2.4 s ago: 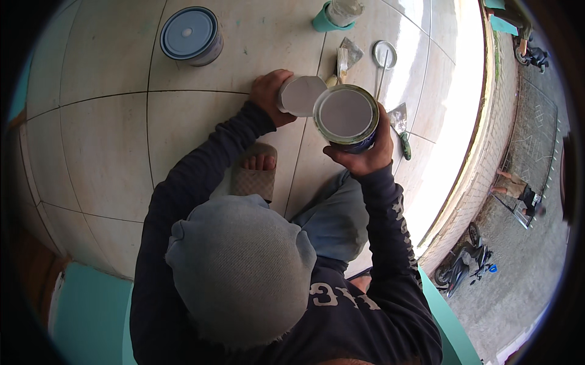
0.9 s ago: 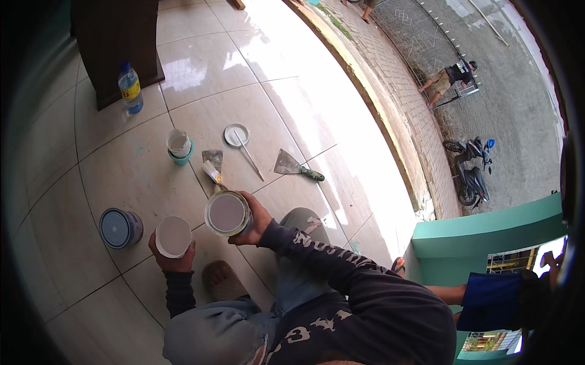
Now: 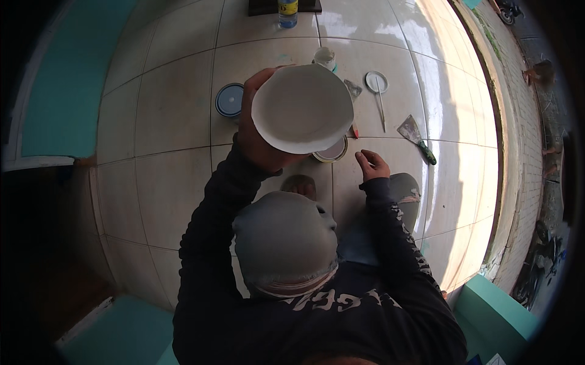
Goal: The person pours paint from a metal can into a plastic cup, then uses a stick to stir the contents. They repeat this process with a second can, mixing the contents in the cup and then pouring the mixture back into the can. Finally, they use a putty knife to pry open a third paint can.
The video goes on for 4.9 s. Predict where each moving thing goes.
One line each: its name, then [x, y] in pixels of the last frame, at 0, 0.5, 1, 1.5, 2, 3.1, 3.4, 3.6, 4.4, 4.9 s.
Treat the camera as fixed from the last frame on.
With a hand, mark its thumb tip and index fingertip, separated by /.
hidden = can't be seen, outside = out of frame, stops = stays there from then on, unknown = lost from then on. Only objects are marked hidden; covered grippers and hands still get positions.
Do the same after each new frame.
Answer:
cut white plastic cup: [303, 109] [356, 123] [384, 137] [401, 144] [413, 141] [420, 148] [418, 150] [417, 149] [423, 152] [436, 157]
left hand: [315, 136]/[288, 75] [349, 142]/[326, 67] [357, 155]/[357, 95] [318, 151]/[313, 125] [288, 150]/[294, 167] [313, 189]/[305, 189] stops
right hand: [357, 154]/[363, 152] [360, 159]/[377, 101] [342, 162]/[375, 105] [369, 164]/[387, 128] [381, 163]/[403, 126] [384, 167]/[408, 130] [381, 168]/[406, 131] [381, 168]/[407, 130] [387, 168]/[417, 129] [403, 160]/[438, 127]

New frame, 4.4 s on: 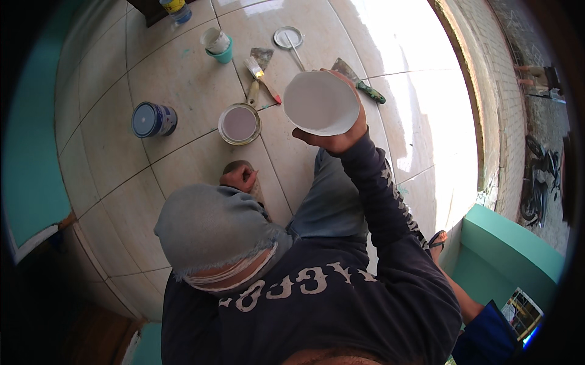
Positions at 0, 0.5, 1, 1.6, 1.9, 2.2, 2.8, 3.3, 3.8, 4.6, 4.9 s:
cut white plastic cup: [321, 103] [331, 105] [380, 76] [449, 106] [460, 95] [451, 95] [448, 87] stops
open metal can of pale paint: [239, 125] [239, 125] [239, 125] [239, 125] [239, 125] [239, 125] [239, 125] [243, 125] [223, 125] [201, 97] [213, 103]
left hand: [256, 171]/[248, 174] [255, 172]/[247, 174] [253, 171]/[245, 172] [238, 185]/[236, 181] [234, 189]/[233, 182] [234, 191]/[232, 184] [247, 181]/[245, 177] [258, 181]/[251, 172] [256, 185]/[250, 174] [254, 184]/[247, 176] [254, 185]/[247, 178]
right hand: [298, 133]/[316, 76] [304, 120]/[334, 65] [350, 96]/[373, 65] [438, 98]/[452, 112] [450, 85]/[462, 104] [441, 85]/[455, 104] [397, 93]/[380, 93] [254, 141]/[264, 106] [229, 150]/[233, 106] [214, 117]/[238, 45] [219, 122]/[239, 60]

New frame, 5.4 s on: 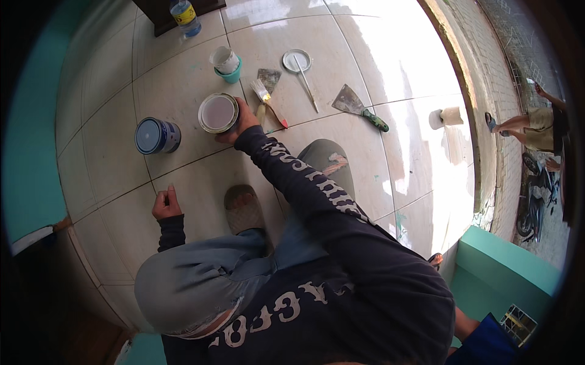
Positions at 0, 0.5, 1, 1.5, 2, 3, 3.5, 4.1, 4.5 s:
paint can with blue lid: [157, 136] [156, 141] [164, 137] [221, 171] [235, 166] [225, 171] [223, 172] [221, 173] [219, 174]
wide putty knife with green handle: [358, 108] [358, 108] [381, 117] [274, 187] [284, 169] [268, 170] [263, 174] [253, 168] [257, 171]
left hand: [171, 186]/[169, 196] [161, 152]/[137, 136] [172, 151]/[151, 121] [229, 187]/[215, 149] [250, 178]/[237, 145] [224, 164]/[217, 150] [223, 165]/[214, 154] [220, 165]/[211, 154] [216, 165]/[208, 153]
right hand: [218, 137]/[231, 99] [277, 119]/[289, 98] [369, 134]/[378, 134] [274, 191]/[272, 183] [280, 172]/[283, 173] [262, 178]/[266, 175] [258, 186]/[264, 179] [246, 179]/[251, 177] [246, 172]/[252, 178]

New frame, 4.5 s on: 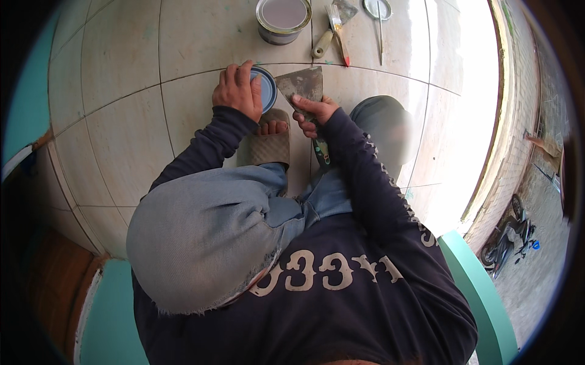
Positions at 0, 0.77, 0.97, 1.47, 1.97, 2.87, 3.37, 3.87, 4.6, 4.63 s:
wide putty knife with green handle: [306, 99] [312, 95] [300, 95] [296, 88] [305, 93] [303, 95] [299, 103] [303, 80] [301, 103] [303, 102]
left hand: [257, 79]/[250, 62] [240, 76]/[236, 72] [242, 72]/[237, 72] [245, 72]/[240, 70] [245, 72]/[239, 69] [245, 75]/[242, 71] [248, 72]/[243, 68] [255, 74]/[256, 71] [257, 71]/[259, 70] [258, 70]/[260, 69]
right hand: [293, 97]/[296, 105] [299, 101]/[299, 104] [291, 103]/[293, 101] [290, 102]/[292, 103] [289, 97]/[294, 104] [286, 80]/[289, 84] stops

